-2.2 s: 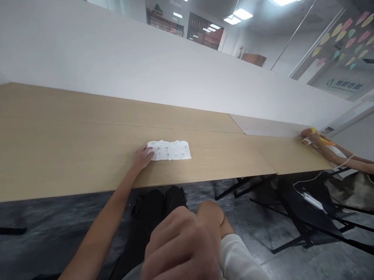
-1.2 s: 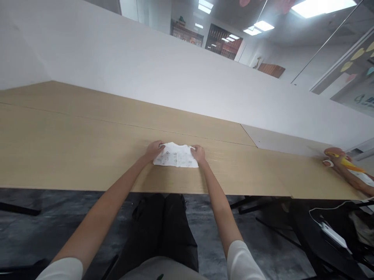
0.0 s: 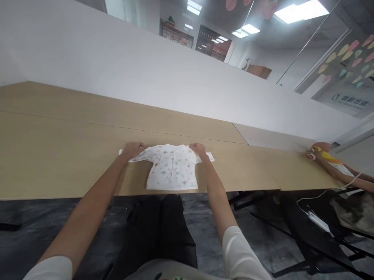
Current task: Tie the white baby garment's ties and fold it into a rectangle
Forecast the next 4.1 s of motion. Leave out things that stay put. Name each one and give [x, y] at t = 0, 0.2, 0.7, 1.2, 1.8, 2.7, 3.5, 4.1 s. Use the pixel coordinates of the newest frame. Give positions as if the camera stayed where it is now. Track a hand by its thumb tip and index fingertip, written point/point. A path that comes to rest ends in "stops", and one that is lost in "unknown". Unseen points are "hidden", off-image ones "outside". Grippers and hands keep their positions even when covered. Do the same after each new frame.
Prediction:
left hand: [148, 146]/[143, 148] [139, 149]/[133, 150] [144, 143]/[144, 144] [170, 151]/[170, 150] [170, 150]/[170, 150] [172, 149]/[172, 151] [169, 151]/[171, 152] [170, 156]/[169, 157]
right hand: [190, 146]/[191, 148] [191, 146]/[193, 151] [195, 144]/[194, 146] [174, 150]/[171, 150] [174, 150]/[171, 149] [174, 150]/[171, 151] [176, 150]/[175, 149] [173, 156]/[171, 156]

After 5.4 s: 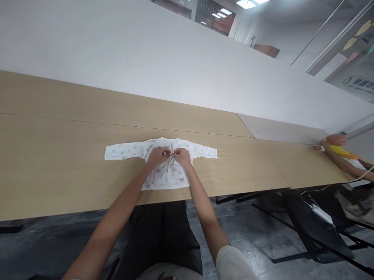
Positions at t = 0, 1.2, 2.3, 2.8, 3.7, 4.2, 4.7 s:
left hand: [169, 155]/[170, 154] [168, 164]/[168, 165] [170, 165]/[169, 166] [164, 149]/[166, 150] [169, 146]/[170, 146] stops
right hand: [174, 154]/[172, 154] [172, 165]/[171, 168] [176, 163]/[175, 166] [176, 147]/[176, 147] [169, 151]/[170, 146] [174, 147]/[171, 145] [175, 147]/[172, 142]

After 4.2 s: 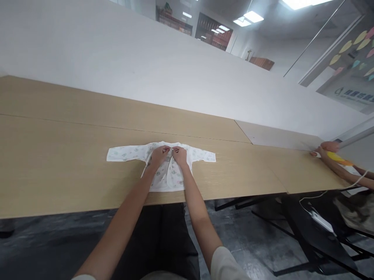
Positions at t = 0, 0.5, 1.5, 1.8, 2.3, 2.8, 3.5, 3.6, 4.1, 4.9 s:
left hand: [169, 149]/[171, 149] [169, 149]/[171, 150] [169, 149]/[171, 150] [170, 149]/[171, 149] [170, 149]/[171, 149] [170, 148]/[171, 149] [168, 149]/[170, 147] [168, 149]/[170, 148] [168, 150]/[169, 150] [169, 159]/[170, 159]
right hand: [174, 151]/[172, 149] [175, 151]/[172, 146] [177, 152]/[173, 149] [174, 150]/[173, 147] [173, 149]/[173, 148] [172, 151]/[175, 149] [173, 151]/[176, 150] [173, 150]/[177, 150] [173, 150]/[173, 149] [170, 158]/[171, 159]

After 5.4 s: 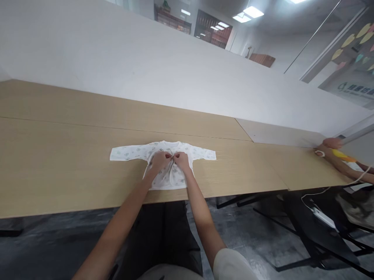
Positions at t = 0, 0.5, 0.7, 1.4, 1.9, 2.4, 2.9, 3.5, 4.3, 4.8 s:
left hand: [171, 158]/[172, 158] [170, 156]/[171, 157] [171, 156]/[172, 156] [170, 155]/[173, 156] [171, 156]/[173, 156] [170, 157]/[171, 152] [170, 156]/[170, 155] [171, 155]/[172, 155] [169, 162]/[170, 163] [169, 168]/[171, 167]
right hand: [175, 157]/[172, 159] [175, 157]/[173, 158] [175, 157]/[172, 157] [173, 157]/[173, 156] [174, 157]/[172, 158] [174, 157]/[172, 159] [173, 156]/[173, 159] [174, 156]/[175, 161] [173, 162]/[174, 164] [171, 167]/[172, 171]

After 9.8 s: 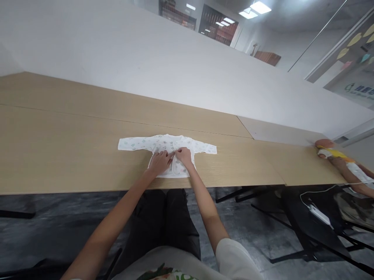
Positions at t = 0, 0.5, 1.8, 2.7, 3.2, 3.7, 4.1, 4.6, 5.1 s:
white patterned baby garment: [172, 156] [172, 156] [176, 142] [172, 154] [170, 155] stops
left hand: [171, 159]/[174, 153] [171, 161]/[174, 159] [151, 121]/[149, 123] [137, 161]/[140, 161] [132, 172]/[133, 165] [135, 167]/[135, 160] stops
right hand: [177, 152]/[175, 155] [176, 157]/[171, 157] [205, 128]/[205, 128] [206, 164]/[202, 165] [214, 168]/[210, 164] [218, 163]/[219, 162] [192, 154]/[191, 148] [171, 163]/[167, 158] [185, 158]/[186, 152]

